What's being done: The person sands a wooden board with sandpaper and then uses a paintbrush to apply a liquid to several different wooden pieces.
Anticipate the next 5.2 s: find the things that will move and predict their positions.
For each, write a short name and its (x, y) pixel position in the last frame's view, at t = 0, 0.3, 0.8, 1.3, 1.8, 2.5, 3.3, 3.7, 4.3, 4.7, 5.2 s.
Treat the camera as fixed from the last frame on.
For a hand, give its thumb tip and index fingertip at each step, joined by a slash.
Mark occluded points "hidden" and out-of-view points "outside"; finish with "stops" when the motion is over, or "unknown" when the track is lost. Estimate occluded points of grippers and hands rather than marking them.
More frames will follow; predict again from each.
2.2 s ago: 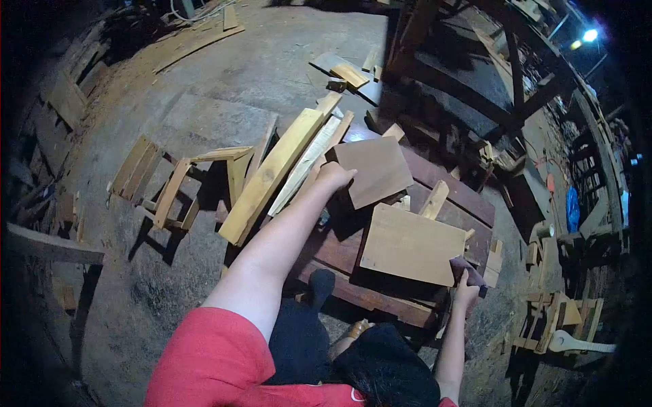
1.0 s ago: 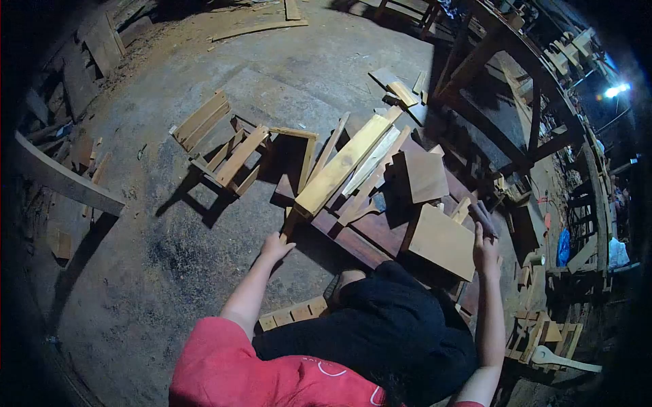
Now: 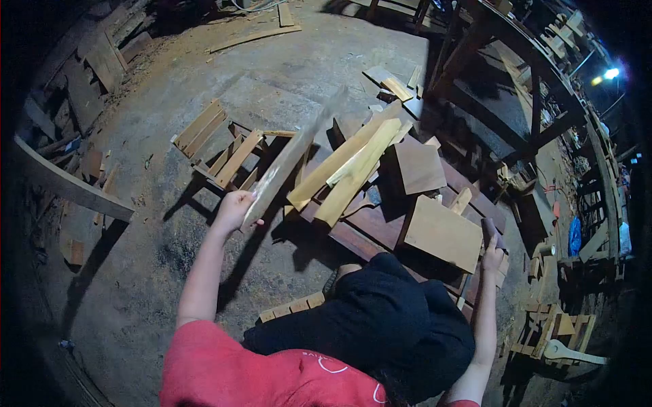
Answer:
long curved wooden board: (293, 155) (330, 108) (445, 184) (490, 188) (507, 154) (490, 162) (494, 170) (492, 174) (494, 167) (490, 145) (479, 145)
rolled purple-brown sandpaper: (493, 234) (497, 234) (510, 205) (483, 205) (495, 197) (474, 231) (481, 213) (474, 229) (478, 230) (471, 211) (475, 212)
left hand: (253, 194)/(257, 202) (270, 180)/(273, 179) (362, 193)/(365, 176) (455, 157)/(466, 122) (506, 88)/(510, 106) (472, 87)/(484, 104) (497, 109)/(490, 124) (494, 117)/(485, 130) (491, 116)/(485, 126) (470, 83)/(496, 109) (464, 90)/(478, 112)
right hand: (496, 235)/(491, 229) (500, 234)/(494, 235) (495, 216)/(499, 212) (471, 220)/(480, 203) (480, 207)/(488, 195) (471, 230)/(465, 232) (485, 223)/(478, 217) (479, 231)/(471, 230) (476, 233)/(472, 233) (464, 226)/(469, 229) (467, 222)/(471, 221)

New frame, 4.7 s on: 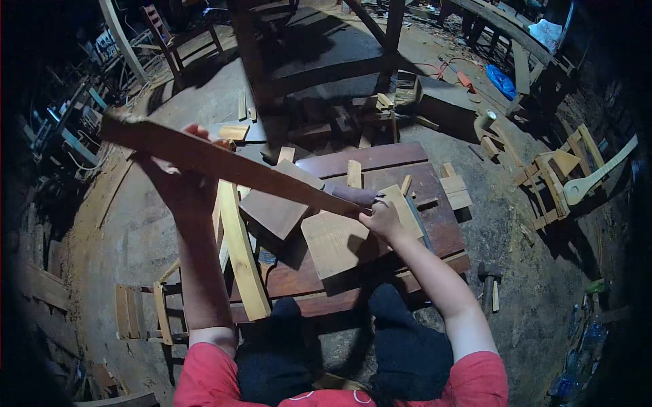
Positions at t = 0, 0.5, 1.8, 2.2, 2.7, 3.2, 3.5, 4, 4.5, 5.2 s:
long curved wooden board: (232, 169) (234, 175) (255, 180) (253, 182) (252, 180) (248, 180) (244, 175) stops
rolled purple-brown sandpaper: (352, 194) (358, 191) (388, 199) (376, 196) (369, 193) (365, 191) (351, 186) (383, 196) (390, 200) (373, 193)
left hand: (133, 166)/(188, 136) (153, 163)/(193, 152) (160, 158)/(191, 147) (158, 162)/(189, 149) (157, 160)/(189, 146) (157, 158)/(188, 147) (161, 154)/(193, 144) (163, 155)/(194, 146) (162, 157)/(195, 147) (166, 149)/(197, 143)
right hand: (358, 217)/(368, 212) (357, 209)/(364, 202) (385, 200)/(377, 194) (378, 201)/(365, 190) (374, 201)/(360, 190) (369, 196)/(355, 189) (357, 194)/(351, 200) (383, 196)/(374, 194) (393, 201)/(381, 195) (372, 195)/(366, 192)

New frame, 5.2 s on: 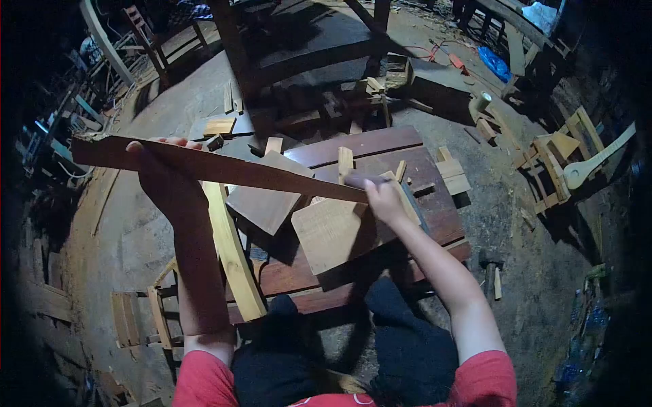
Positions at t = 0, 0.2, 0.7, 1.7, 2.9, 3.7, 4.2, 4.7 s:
long curved wooden board: (220, 170) (216, 171) (220, 168) (214, 185) (233, 238) (208, 226) (204, 222) (204, 222)
rolled purple-brown sandpaper: (365, 181) (328, 170) (325, 168) (265, 175) (387, 202) (384, 205) (388, 202) (446, 198)
left hand: (130, 152)/(165, 141) (127, 158)/(162, 145) (127, 152)/(162, 139) (141, 173)/(169, 166) (164, 281)/(174, 276) (192, 281)/(202, 275) (251, 211)/(240, 192) (249, 215)/(234, 211)
right hand: (364, 183)/(358, 181) (338, 180)/(333, 187) (334, 175)/(325, 177) (294, 193)/(274, 169) (394, 207)/(398, 205) (397, 216)/(395, 207) (397, 212)/(408, 211) (446, 197)/(452, 198)

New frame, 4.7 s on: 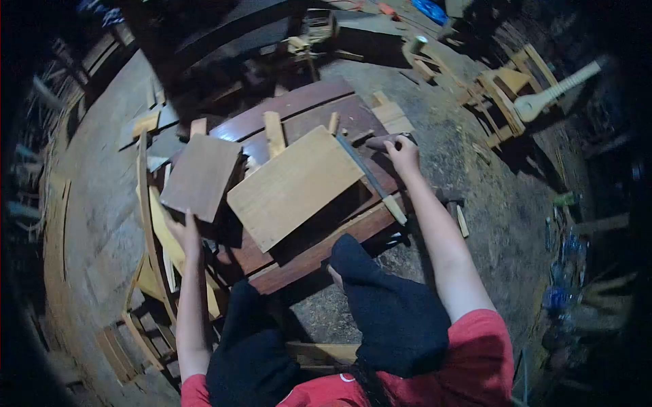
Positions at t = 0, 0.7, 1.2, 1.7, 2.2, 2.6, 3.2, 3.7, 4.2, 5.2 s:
long curved wooden board: (149, 224) (149, 224) (149, 224) (149, 224) (149, 224) (149, 224) (149, 224) (149, 224) (152, 226) (141, 245)
rolled purple-brown sandpaper: (386, 142) (384, 149) (381, 156) (377, 147) (389, 150) stops
square brown wooden block: (202, 178) (202, 177) (198, 175) (215, 161) (211, 157) stops
wooden-handled paintbrush: (201, 250) (201, 250) (201, 250) (201, 250) (193, 232) (195, 232) (206, 205) (262, 202) (293, 178) (315, 182)
left hand: (184, 208)/(170, 209) (206, 210)/(216, 214) (209, 196)/(217, 202) (230, 188)/(229, 199) (206, 231)/(197, 227) (202, 231)/(194, 223) (198, 215)/(204, 206) (185, 241)/(174, 235) (176, 311)/(168, 311) (129, 374)/(119, 374)
right hand: (387, 142)/(394, 142) (393, 157)/(396, 145) (369, 155)/(369, 144) (344, 163)/(340, 151) (349, 164)/(347, 152) (336, 169)/(331, 156) (274, 245)/(260, 208) (279, 190)/(277, 178) (306, 166)/(307, 151) (316, 194)/(299, 176)

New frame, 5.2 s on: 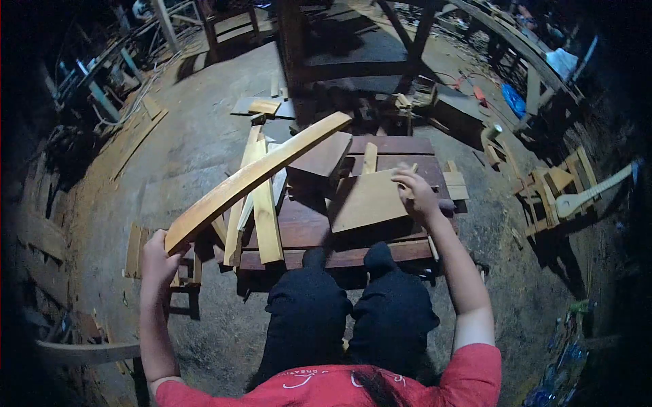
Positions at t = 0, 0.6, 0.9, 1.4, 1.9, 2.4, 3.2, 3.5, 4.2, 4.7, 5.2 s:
long curved wooden board: (253, 177) (270, 178) (289, 128) (327, 121) (310, 153) (310, 155) (307, 154) (308, 155) (305, 153) (303, 154) (292, 143)
wooden-handled paintbrush: (410, 175) (358, 186) (385, 162) (441, 179) (407, 159) (421, 189) (411, 157) (427, 194) (422, 192) (405, 174) (392, 149)
left hand: (183, 246)/(172, 241) (224, 205)/(218, 141) (258, 111)/(254, 71) (308, 48)/(314, 59) (276, 88)/(282, 95) (272, 94)/(279, 98) (276, 92)/(288, 97) (275, 95)/(281, 100) (275, 94)/(282, 98) (269, 96)/(278, 99) (263, 90)/(277, 95)
right hand: (400, 192)/(395, 178) (350, 207)/(349, 184) (371, 187)/(372, 174) (436, 165)/(434, 170) (393, 163)/(396, 168) (414, 189)/(415, 194) (397, 156)/(394, 163) (417, 190)/(417, 195) (417, 187)/(416, 191) (399, 170)/(392, 169) (375, 152)/(372, 150)

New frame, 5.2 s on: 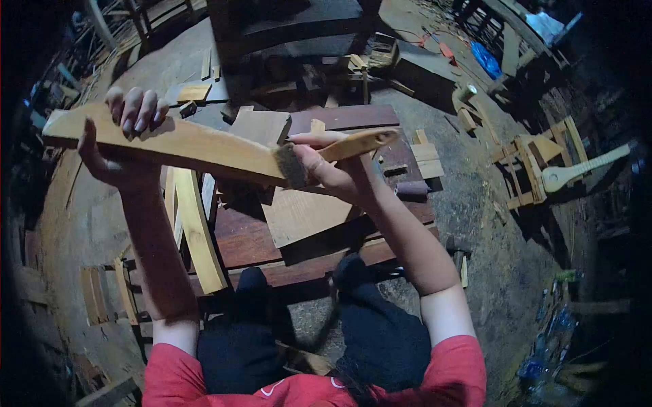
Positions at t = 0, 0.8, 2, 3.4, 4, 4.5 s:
long curved wooden board: (199, 150) (178, 148) (184, 151) (196, 155) stops
wooden-handled paintbrush: (326, 154) (301, 153) (357, 162) (348, 165) (332, 151) (366, 163)
right hand: (303, 155)/(300, 150) (295, 139)/(280, 127) (344, 164)/(348, 165) (341, 156)/(327, 156) (319, 144)/(309, 143) (352, 172)/(355, 166)

